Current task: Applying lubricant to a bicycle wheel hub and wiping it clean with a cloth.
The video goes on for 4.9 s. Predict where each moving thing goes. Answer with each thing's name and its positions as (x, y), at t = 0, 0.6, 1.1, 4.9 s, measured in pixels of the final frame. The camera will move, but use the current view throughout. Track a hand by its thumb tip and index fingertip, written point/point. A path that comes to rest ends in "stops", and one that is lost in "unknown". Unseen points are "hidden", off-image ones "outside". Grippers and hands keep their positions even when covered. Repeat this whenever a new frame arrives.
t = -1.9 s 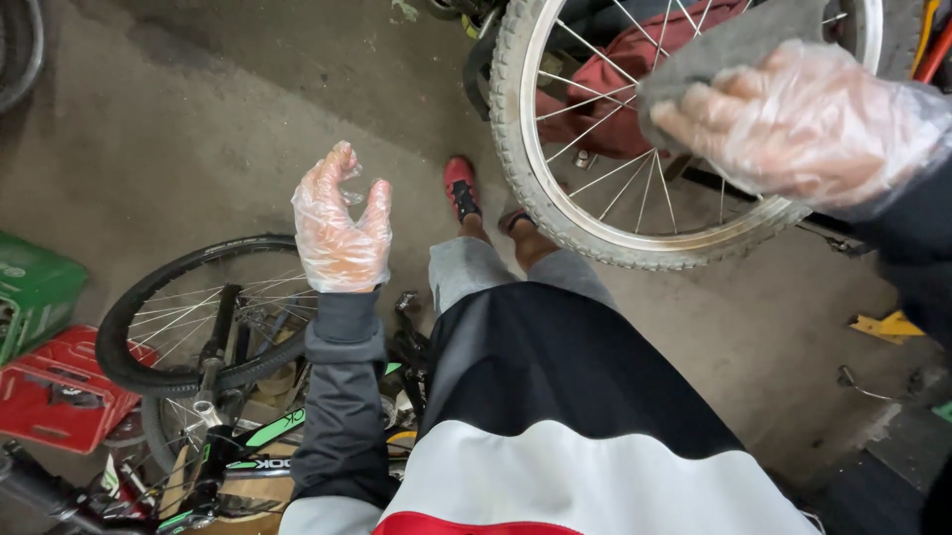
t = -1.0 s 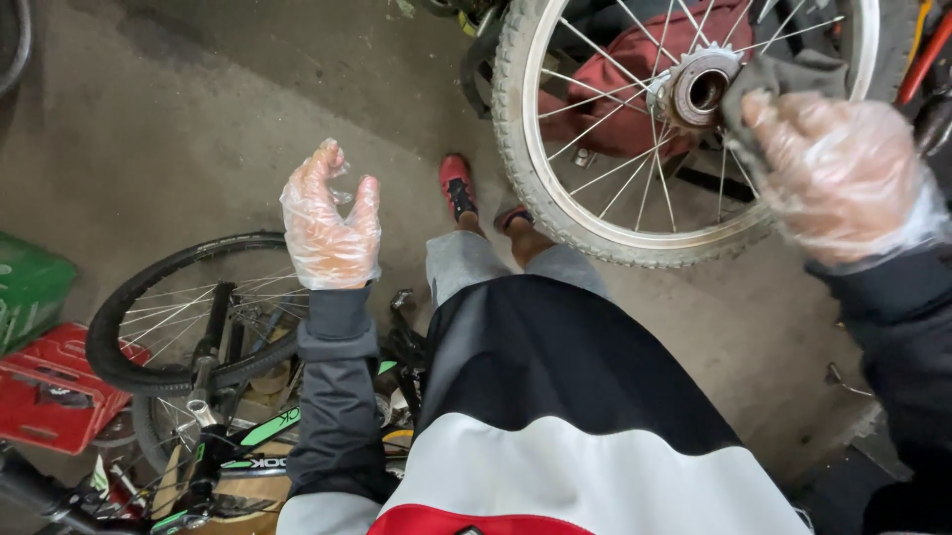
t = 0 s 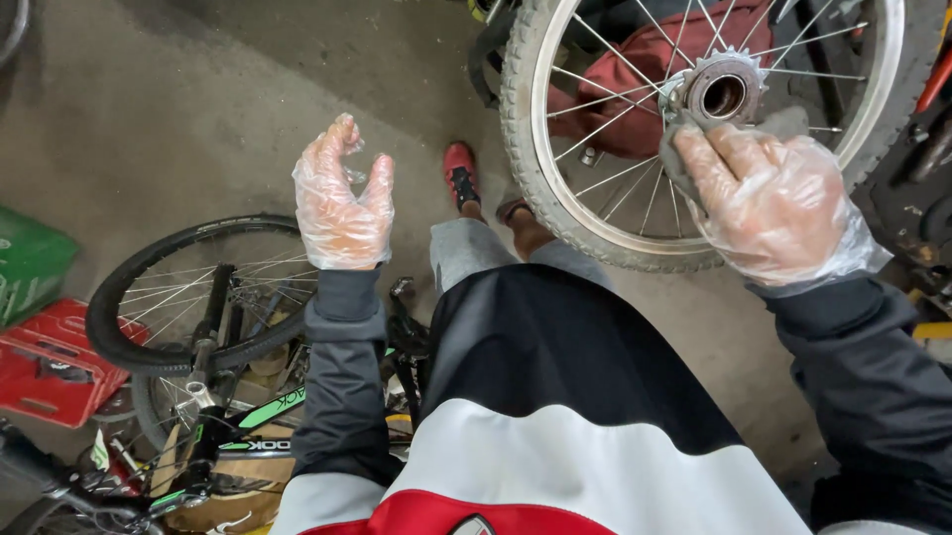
grey cloth: (714, 137) (754, 134) (758, 129) hidden
left hand: (378, 163)/(346, 122) (374, 161)/(341, 122) (386, 154)/(354, 111) (360, 181)/(322, 151)
right hand: (680, 151)/(683, 130) (750, 161)/(738, 117) (741, 149)/(745, 118) unknown

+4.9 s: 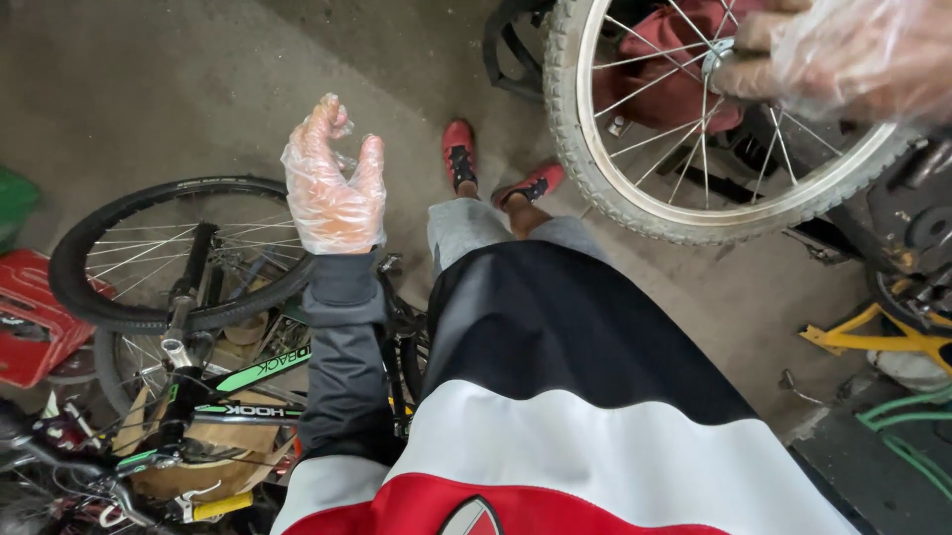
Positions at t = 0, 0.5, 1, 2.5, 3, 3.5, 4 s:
grey cloth: hidden hidden hidden (745, 116) (748, 128) (761, 126) (768, 131)
left hand: (366, 142)/(330, 104) (353, 150)/(315, 111) (368, 141)/(331, 102) (388, 114)/(360, 67) (381, 124)/(350, 79) (363, 137)/(330, 97) (364, 139)/(329, 96)

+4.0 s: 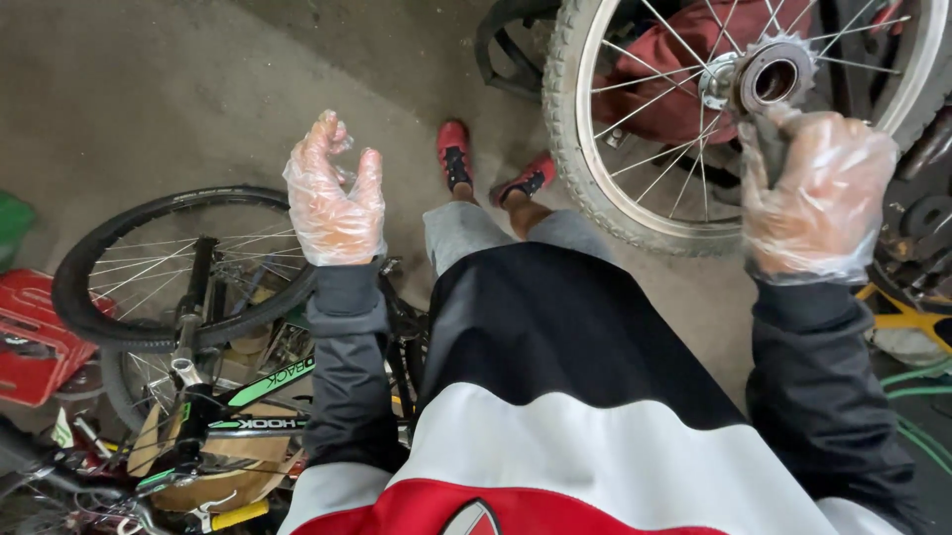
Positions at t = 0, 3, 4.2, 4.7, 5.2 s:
bicycle wheel's freewheel sprocket: (775, 77) (618, 93) hidden (614, 82) (626, 75)
left hand: (364, 158)/(328, 119) (626, 147)/(594, 51) (661, 95)/(586, 78) (627, 62)/(597, 8) (637, 72)/(648, 33)
right hand: (751, 106)/(776, 133) (692, 97)/(703, 97) (730, 82)/(763, 38) (785, 77)/(821, 26) (722, 86)/(740, 73)

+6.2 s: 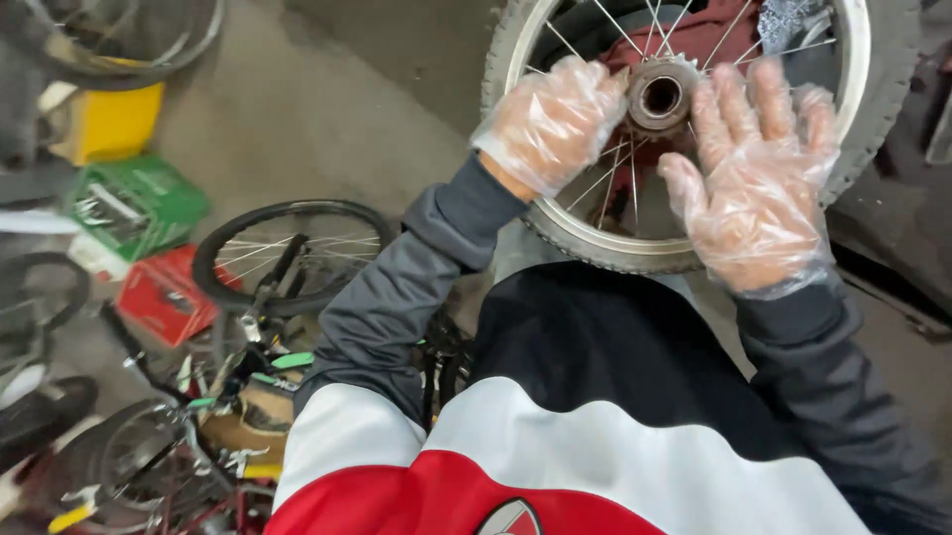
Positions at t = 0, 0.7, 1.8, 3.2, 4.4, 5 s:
bicycle wheel's freewheel sprocket: (660, 97) (688, 102) (676, 98) (677, 103) (669, 98) (666, 98)
left hand: (604, 99)/(615, 90) (663, 140)/(686, 46) (663, 137)/(675, 43) (654, 162)/(677, 36) (663, 197)/(618, 125) (651, 215)/(615, 122)
right hand: (665, 160)/(698, 74) (649, 173)/(722, 96) (632, 182)/(723, 77) (640, 198)/(718, 92) (657, 117)/(694, 10) (650, 122)/(703, 14)

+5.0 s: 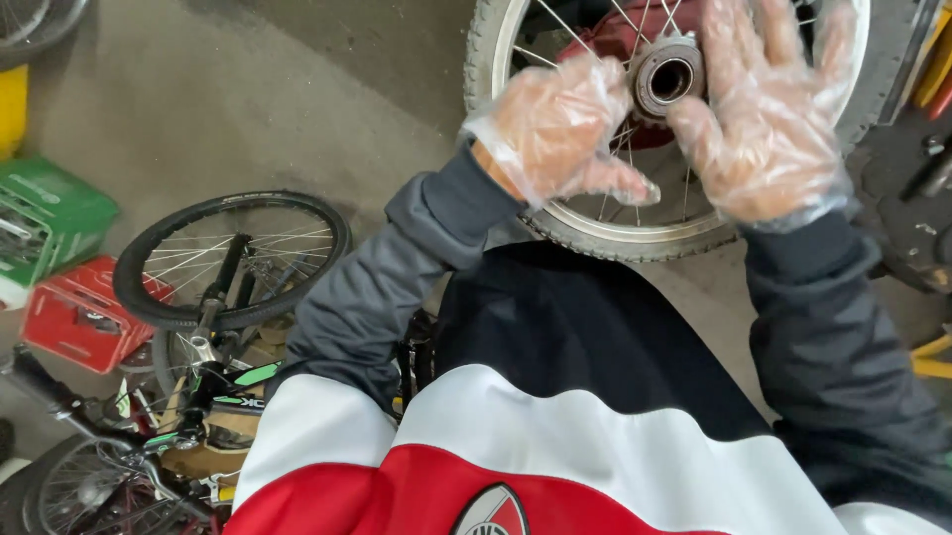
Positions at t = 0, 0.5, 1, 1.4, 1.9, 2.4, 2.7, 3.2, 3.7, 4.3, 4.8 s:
bicycle wheel's freewheel sprocket: (669, 79) (672, 85) (673, 84) (668, 84) (666, 88) (668, 81) (669, 80) (660, 81) (662, 79) (661, 92) (657, 99)
left hand: (653, 201)/(608, 103) (675, 171)/(667, 17) (665, 176)/(645, 41) (655, 200)/(600, 82) (662, 179)/(667, 18) (652, 203)/(603, 96) (647, 175)/(619, 78) (650, 160)/(623, 61) (643, 170)/(659, 19) (624, 183)/(596, 108) (632, 187)/(614, 83)
right hand: (664, 109)/outside (669, 174)/(720, 72) (676, 160)/(727, 47) (673, 136)/(716, 26) (668, 191)/(716, 91) (669, 165)/(717, 51) (680, 147)/(725, 33) (627, 165)/(695, 12) (631, 200)/(705, 77) (650, 149)/(707, 14) (653, 169)/(710, 58)

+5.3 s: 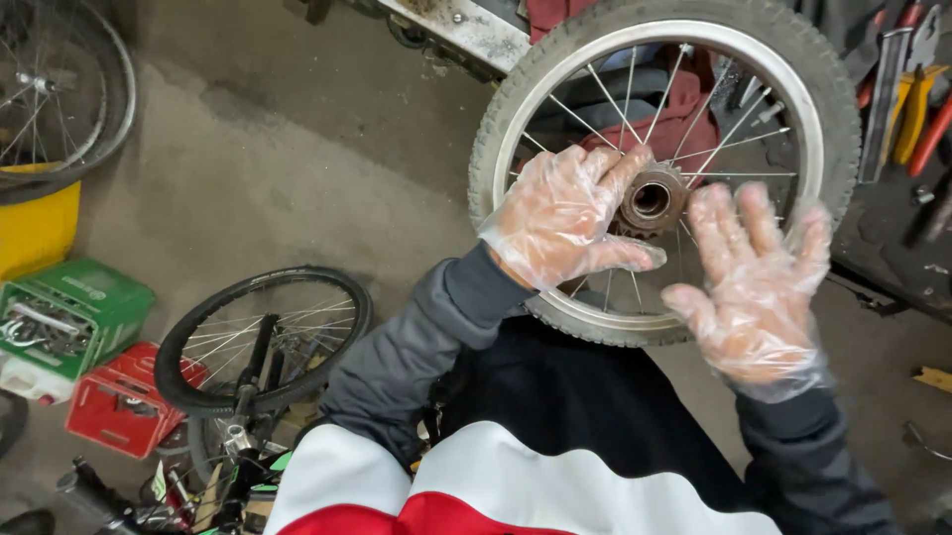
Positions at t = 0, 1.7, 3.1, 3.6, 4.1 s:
left hand: (656, 267)/(641, 148) (650, 255)/(633, 133) (648, 320)/(604, 229) (639, 277)/(627, 161) (667, 295)/(616, 231)
right hand: (663, 290)/(698, 195) (664, 289)/(684, 184) (643, 182)/(650, 97) (657, 267)/(694, 184) (678, 199)/(678, 119)

